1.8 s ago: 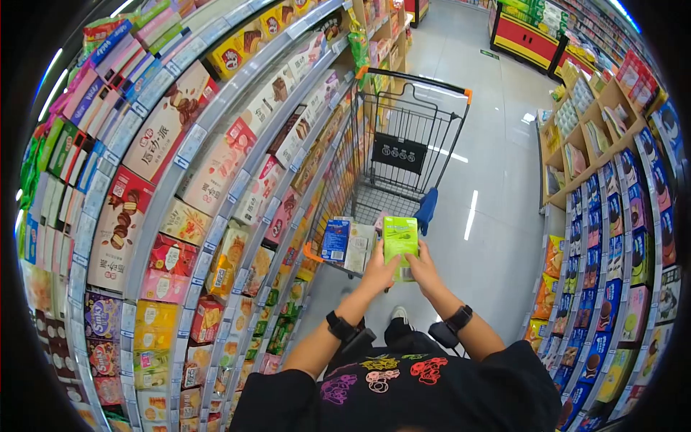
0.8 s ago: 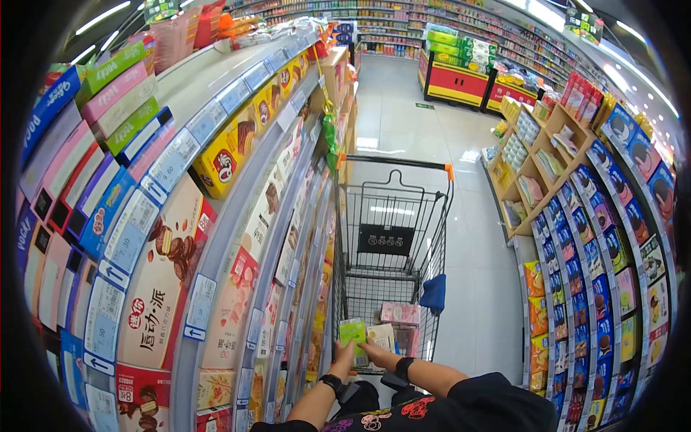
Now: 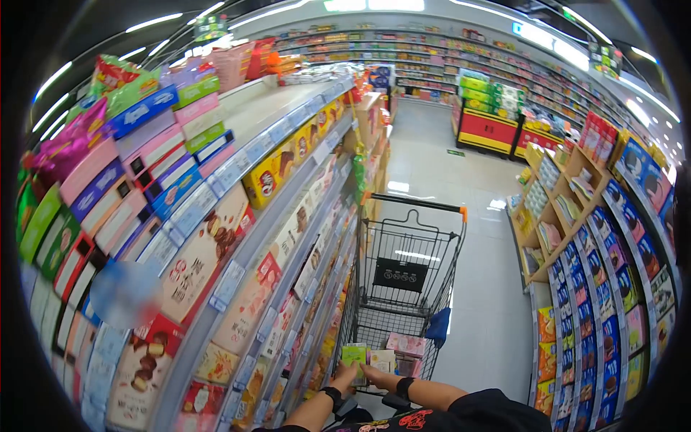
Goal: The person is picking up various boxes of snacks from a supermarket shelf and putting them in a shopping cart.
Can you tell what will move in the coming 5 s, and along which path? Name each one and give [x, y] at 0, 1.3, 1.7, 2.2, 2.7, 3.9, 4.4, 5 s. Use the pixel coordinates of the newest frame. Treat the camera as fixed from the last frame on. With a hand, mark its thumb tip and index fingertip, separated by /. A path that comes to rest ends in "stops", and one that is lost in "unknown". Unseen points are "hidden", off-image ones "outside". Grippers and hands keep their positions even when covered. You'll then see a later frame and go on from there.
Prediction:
cream Pejoy box: hidden hidden hidden hidden hidden outside [466, 351] [366, 360]

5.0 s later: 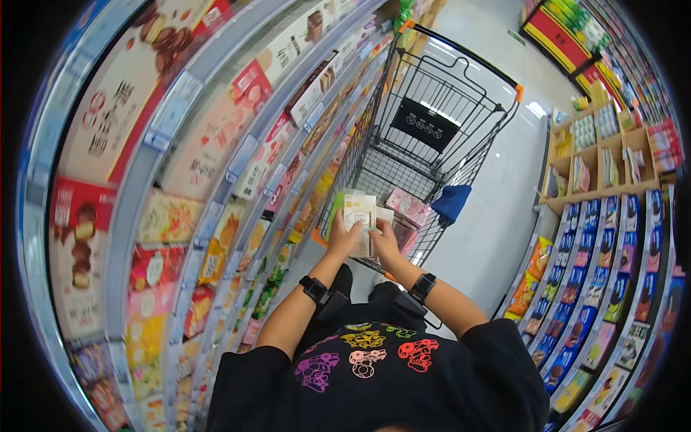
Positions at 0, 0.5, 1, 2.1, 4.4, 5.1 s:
cream Pejoy box: [360, 221] [348, 208] [349, 210] [353, 227] stops
left hand: [359, 223]/[340, 206] [351, 218]/[337, 201] [351, 221]/[334, 208] [195, 359]/[180, 336] unknown
right hand: [369, 230]/[375, 218] [354, 221]/[363, 214] [347, 231]/[356, 224] [240, 331]/[229, 325] unknown

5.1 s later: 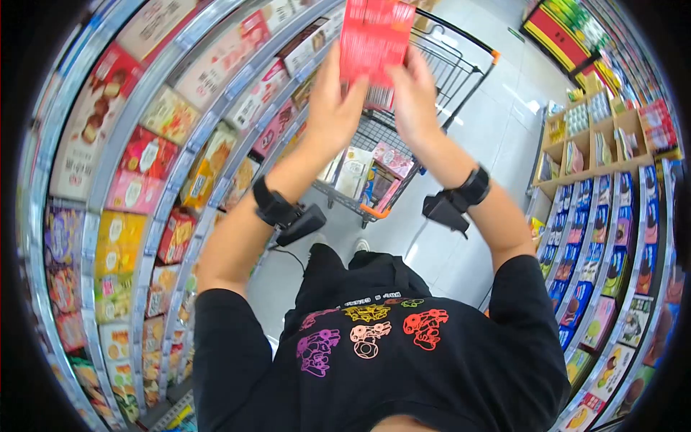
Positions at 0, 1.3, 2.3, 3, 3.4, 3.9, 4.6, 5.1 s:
red snack box: [375, 45] [357, 167] stops
blue and red fish cracker box: hidden hidden hidden hidden hidden hidden [58, 195] [328, 143]
left hand: [360, 79]/[339, 44] [359, 178]/[350, 171] unknown
right hand: [389, 66]/[392, 42] [364, 179]/[370, 174] unknown

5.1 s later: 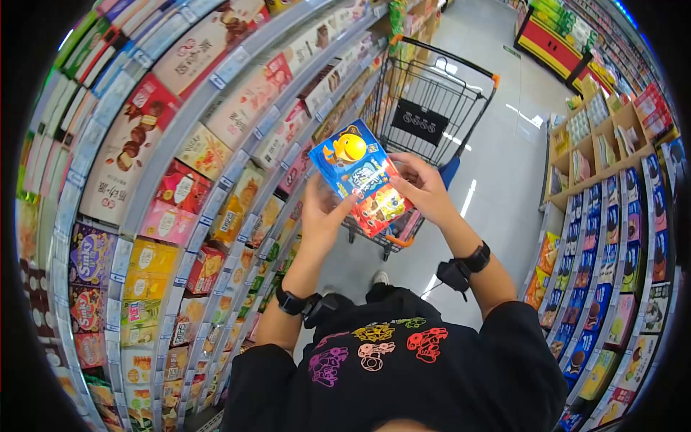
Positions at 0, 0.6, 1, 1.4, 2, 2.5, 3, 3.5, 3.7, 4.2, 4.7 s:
blue and red fish cracker box: [361, 177] [381, 199] [395, 183] [394, 161] [396, 166] [404, 171] [405, 177] [405, 184] [430, 128] stops
black shopping cart: [415, 146] [415, 146] [415, 146] [415, 146] [415, 146] [415, 146] [415, 146] [415, 146] [415, 146] [405, 140] [420, 111]
left hand: [355, 197]/[332, 169] [376, 206]/[368, 191] [391, 193]/[384, 184] [399, 174]/[391, 172] [407, 174]/[393, 174] [416, 176]/[395, 177] [408, 176]/[391, 185] [414, 184]/[404, 190] [408, 180]/[399, 182] [377, 222]/[374, 226] [395, 177]/[390, 181]
right hand: [391, 181]/[388, 162] [394, 205]/[398, 200] [406, 185]/[411, 180] [407, 162]/[412, 155] [413, 163]/[412, 154] [418, 168]/[416, 156] [404, 171]/[412, 169] [408, 185]/[415, 182] [415, 180]/[411, 174] [448, 186]/[441, 184] [457, 150]/[447, 144]

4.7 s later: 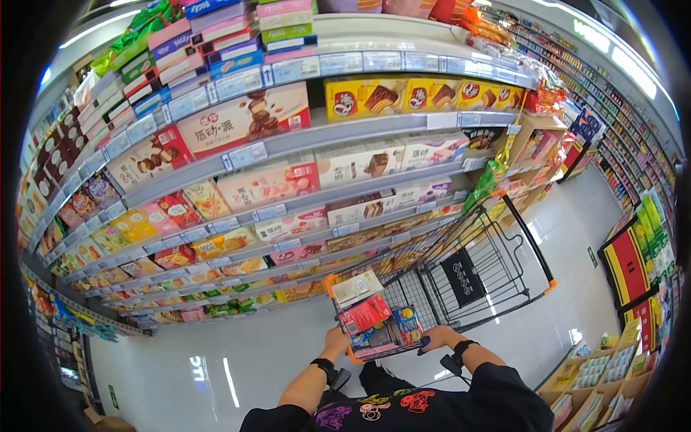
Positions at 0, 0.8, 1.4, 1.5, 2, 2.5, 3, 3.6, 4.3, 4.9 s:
black shopping cart: [434, 289] [462, 279] [451, 284] stops
blue Pocky box: [211, 5] [211, 5] [211, 5] [211, 5] [217, 3] outside outside [383, 216] [415, 301] [447, 300]
left hand: [347, 332]/[343, 330] [380, 298]/[372, 299] [179, 158]/[200, 158] [145, 89]/[165, 87] [169, 2]/[182, 6] outside outside [319, 180]/[358, 180] [412, 301]/[410, 280] [442, 297]/[440, 290]
right hand: [422, 353]/[423, 339] [437, 333]/[440, 320] [339, 143]/[332, 113] [272, 62]/[274, 32] outside outside outside [410, 221]/[413, 202] [428, 305]/[429, 288] [450, 292]/[449, 292]

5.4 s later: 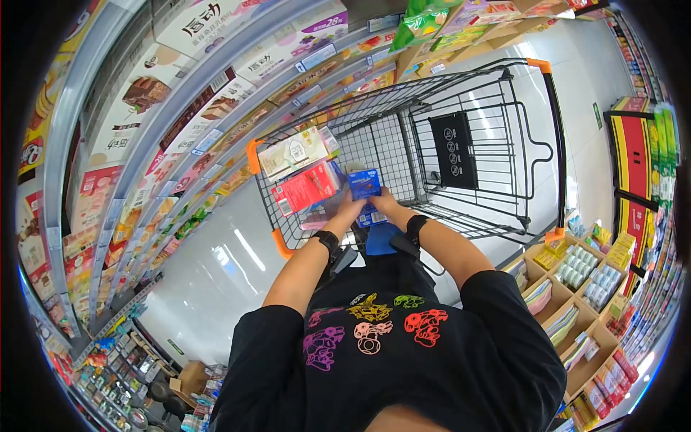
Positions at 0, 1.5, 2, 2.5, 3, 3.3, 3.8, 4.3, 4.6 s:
left hand: [366, 201]/[361, 188] [107, 355]/[102, 346] unknown
right hand: [368, 198]/[375, 191] [92, 325]/[85, 316] unknown

